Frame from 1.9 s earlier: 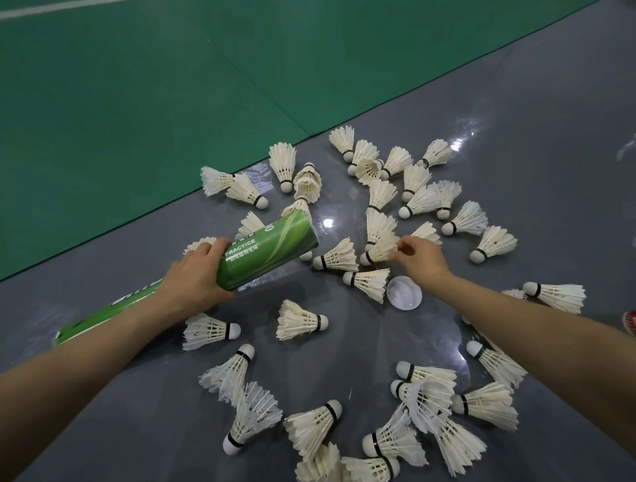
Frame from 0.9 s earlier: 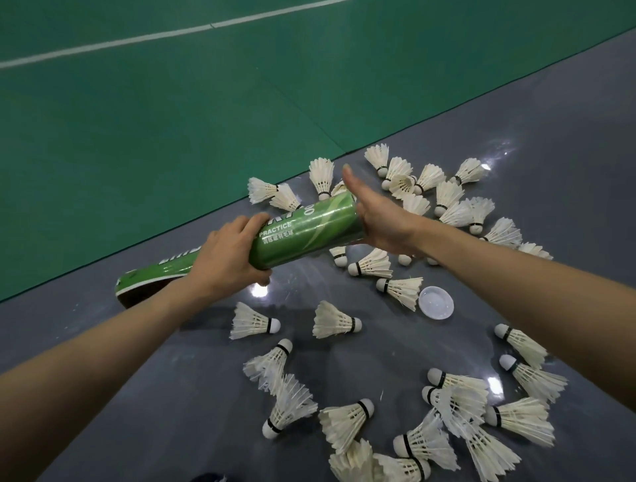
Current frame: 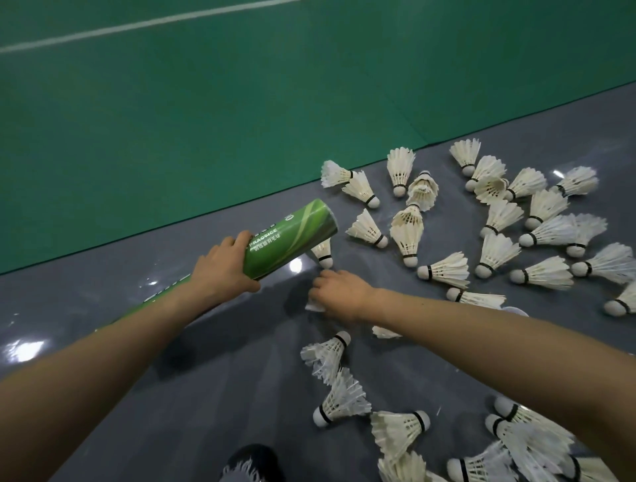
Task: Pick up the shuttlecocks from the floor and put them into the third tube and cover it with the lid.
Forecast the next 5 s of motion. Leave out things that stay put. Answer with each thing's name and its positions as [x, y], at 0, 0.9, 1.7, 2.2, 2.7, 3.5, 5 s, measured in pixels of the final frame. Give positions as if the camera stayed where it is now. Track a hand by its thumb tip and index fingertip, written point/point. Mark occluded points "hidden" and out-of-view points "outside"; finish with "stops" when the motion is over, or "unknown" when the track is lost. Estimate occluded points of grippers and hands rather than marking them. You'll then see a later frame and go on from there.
green shuttlecock tube: [224, 272] [339, 240] [230, 259] [217, 257] [295, 241] [358, 242] [257, 281]
white feather shuttlecock: [322, 252] [322, 252] [322, 252] [320, 245] [460, 187] hidden hidden
left hand: [261, 287]/[253, 239] [366, 265]/[371, 208] [271, 266]/[263, 223] [252, 266]/[237, 222] [318, 265]/[308, 216] [385, 271]/[389, 211] [291, 303]/[286, 253]
right hand: [320, 304]/[314, 294] [490, 174]/[429, 207] [342, 218]/[343, 216] [320, 256]/[320, 227] [459, 194]/[460, 198] [528, 171]/[462, 201] [340, 352]/[307, 346]

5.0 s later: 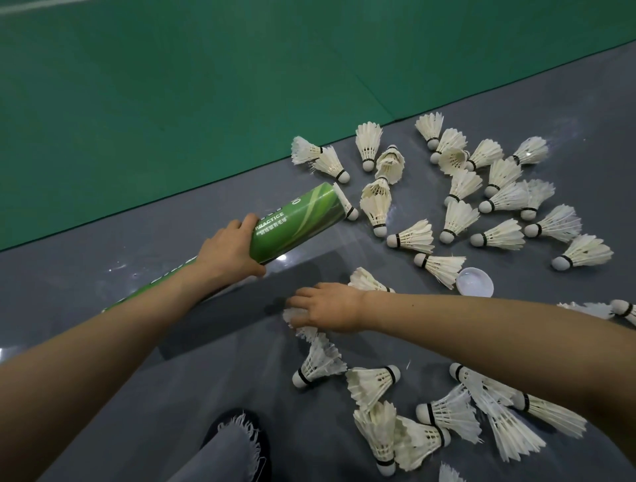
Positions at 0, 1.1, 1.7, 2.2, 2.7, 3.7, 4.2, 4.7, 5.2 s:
green shuttlecock tube: [231, 254] [304, 217] [324, 219] [244, 265] [266, 266] [336, 217] [353, 240] [323, 263] [325, 256]
white feather shuttlecock: [301, 322] [415, 152] hidden hidden hidden hidden hidden hidden hidden
white feather shuttlecock: [372, 384] [372, 384] [372, 384] [372, 384] [396, 341] hidden hidden hidden hidden
white feather shuttlecock: [449, 413] [449, 413] [449, 413] [449, 413] [449, 413] [449, 413] [449, 413] [449, 413] [444, 304]
left hand: [265, 274]/[258, 226] [330, 241]/[324, 188] [342, 242]/[348, 187] [290, 288]/[295, 237] [303, 288]/[308, 234] [359, 247]/[368, 190] [376, 271]/[387, 210] [343, 294]/[354, 238] [343, 287]/[352, 232]
right hand: [315, 318]/[284, 314] [422, 167]/[406, 173] [432, 174]/[394, 203] [403, 334]/[386, 330] [401, 338]/[398, 330] [468, 183]/[430, 198] [464, 209]/[452, 219] [438, 408]/[429, 376] [445, 326]/[451, 294]

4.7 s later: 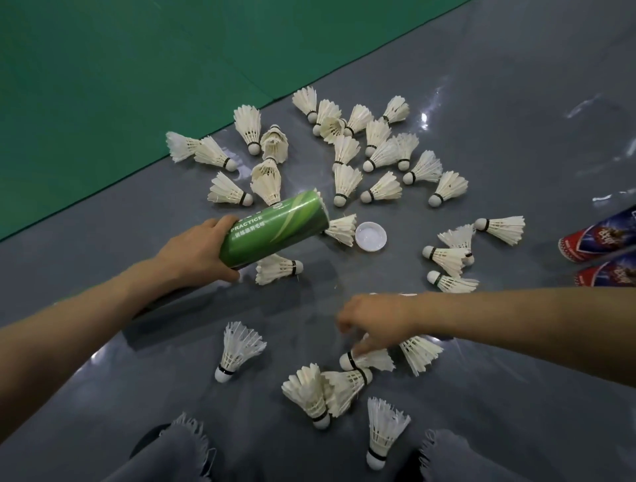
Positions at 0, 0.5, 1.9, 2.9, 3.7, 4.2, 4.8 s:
green shuttlecock tube: [214, 253] [214, 246] [195, 208] [142, 208] [168, 205] [200, 200] [210, 193]
white feather shuttlecock: [368, 358] [336, 260] hidden hidden hidden hidden hidden
white feather shuttlecock: [274, 143] [274, 143] [274, 143] [267, 138] [310, 172] [325, 129] [319, 125]
left hand: [242, 278]/[242, 221] [240, 271]/[238, 215] [233, 228]/[220, 171] [182, 209]/[160, 166] [207, 208]/[188, 164] [236, 213]/[225, 162] [243, 212]/[233, 155]
right hand: [350, 353]/[341, 328] [341, 278]/[341, 249] [280, 157]/[271, 158] [265, 132]/[265, 123] [297, 169]/[300, 156] [322, 112]/[316, 112] [320, 107]/[306, 65]

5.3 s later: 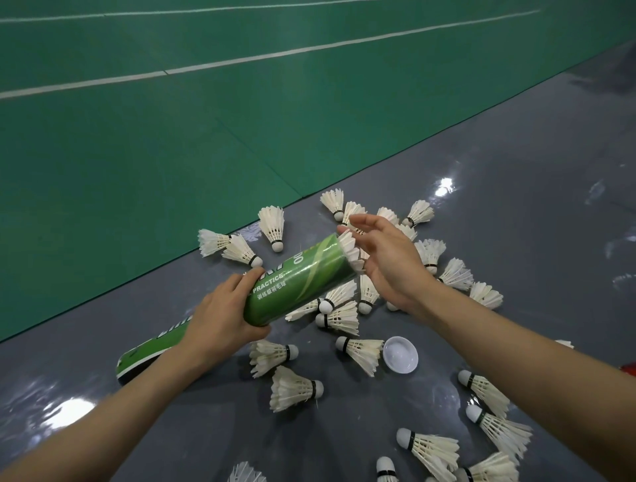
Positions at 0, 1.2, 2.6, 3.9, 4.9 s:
green shuttlecock tube: [241, 308] [245, 320] [242, 299] [436, 253] [616, 347]
translucent plastic lid: [399, 355] [399, 355] [390, 245] [591, 334] outside
left hand: [273, 326]/[263, 263] [290, 331]/[290, 274] [297, 315]/[291, 251] [516, 244]/[514, 256] [603, 351]/[623, 364]
right hand: [353, 238]/[347, 219] [399, 259]/[387, 273] [363, 242]/[370, 209] [628, 286]/[573, 290] [634, 367]/[633, 383]

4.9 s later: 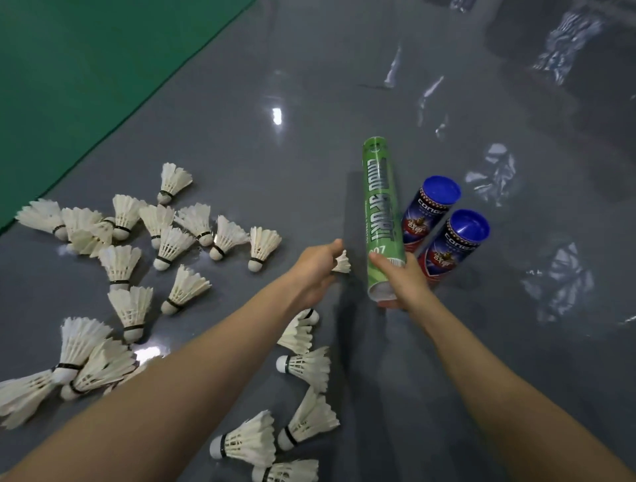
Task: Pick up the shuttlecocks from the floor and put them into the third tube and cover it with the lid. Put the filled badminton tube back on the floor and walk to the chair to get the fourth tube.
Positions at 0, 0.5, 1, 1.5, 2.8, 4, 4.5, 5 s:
green shuttlecock tube: [383, 219] [371, 230] [373, 230] [385, 207] stops
translucent plastic lid: [385, 291] [378, 309] [370, 307] stops
left hand: [343, 246]/[355, 252] [349, 267]/[358, 266] [348, 260]/[360, 261] unknown
right hand: [367, 247]/[384, 251] [359, 280]/[392, 269] [375, 265]/[390, 262] unknown

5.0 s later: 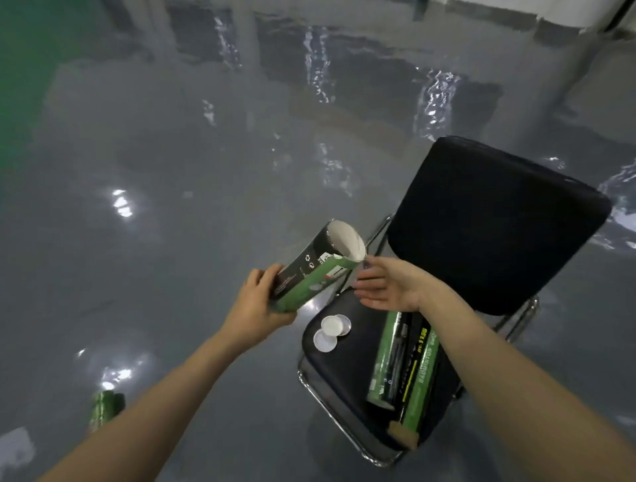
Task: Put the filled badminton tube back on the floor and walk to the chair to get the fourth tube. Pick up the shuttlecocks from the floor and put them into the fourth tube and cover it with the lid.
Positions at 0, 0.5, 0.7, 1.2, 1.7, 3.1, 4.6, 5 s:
green and black shuttlecock tube: [298, 281] [258, 334] [269, 330] [252, 346] outside outside outside outside
white plastic lid: [332, 325] [330, 325] [326, 328] [312, 315] [81, 478] outside outside outside
left hand: [297, 314]/[287, 269] [272, 348]/[261, 317] [282, 342]/[271, 317] [267, 352]/[250, 328] outside outside outside outside
right hand: [363, 260]/[354, 280] [326, 332]/[334, 312] [320, 336]/[322, 307] [306, 324]/[310, 301] outside/[68, 470] outside outside outside

